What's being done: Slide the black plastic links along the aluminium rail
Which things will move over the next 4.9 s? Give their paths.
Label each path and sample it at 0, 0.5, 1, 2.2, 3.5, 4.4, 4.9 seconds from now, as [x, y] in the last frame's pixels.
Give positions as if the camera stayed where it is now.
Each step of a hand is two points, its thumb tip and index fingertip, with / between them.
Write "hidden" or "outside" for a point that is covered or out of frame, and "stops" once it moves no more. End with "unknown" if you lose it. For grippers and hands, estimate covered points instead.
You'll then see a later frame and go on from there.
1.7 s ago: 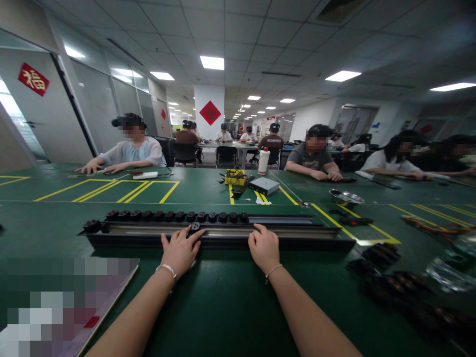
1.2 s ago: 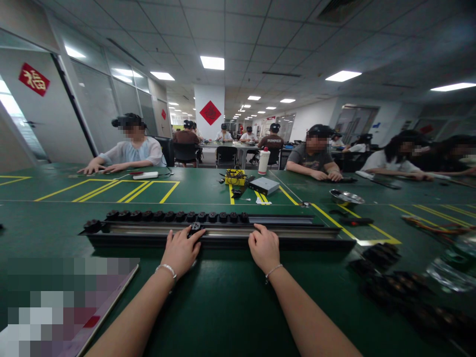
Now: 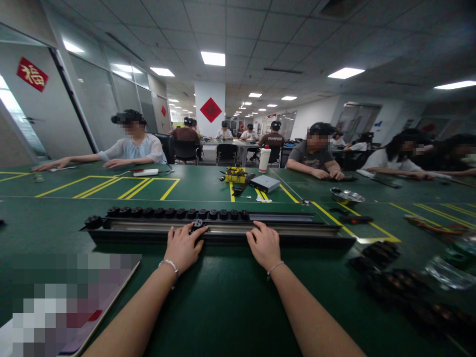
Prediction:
black plastic link: [198, 225] [198, 224] [200, 224] [200, 224] [207, 225] stops
left hand: [201, 240]/[205, 227] [199, 237]/[206, 227] [198, 238]/[207, 227] [200, 241]/[208, 227] [205, 248]/[212, 229] stops

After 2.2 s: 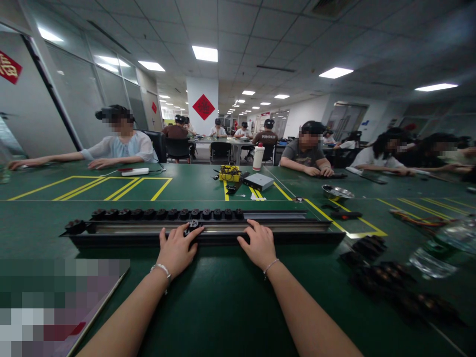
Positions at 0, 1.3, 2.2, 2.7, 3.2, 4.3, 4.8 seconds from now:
black plastic link: [193, 225] [200, 225] [201, 225] [202, 223] [202, 224] [207, 223] [207, 224]
left hand: [194, 243]/[201, 228] [198, 249]/[205, 230] [199, 251]/[206, 230] [202, 247]/[207, 227] [199, 245]/[207, 228] [204, 245]/[211, 229] [205, 246]/[211, 231]

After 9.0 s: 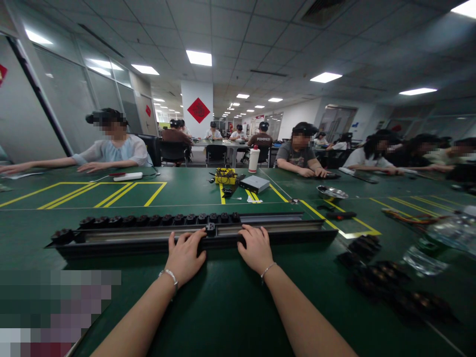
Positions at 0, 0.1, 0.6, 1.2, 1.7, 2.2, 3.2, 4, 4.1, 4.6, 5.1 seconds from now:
black plastic link: [210, 229] [210, 229] [210, 229] [212, 228] [214, 228] [216, 229] [216, 228] [216, 228] [216, 229] [218, 228] [222, 228]
left hand: [202, 251]/[206, 234] [202, 251]/[206, 233] [203, 251]/[207, 236] [205, 253]/[209, 236] [205, 254]/[211, 236] [205, 255]/[212, 235] [207, 254]/[212, 235] [212, 248]/[212, 232] [211, 248]/[212, 233] [211, 248]/[214, 234] [212, 250]/[217, 233]

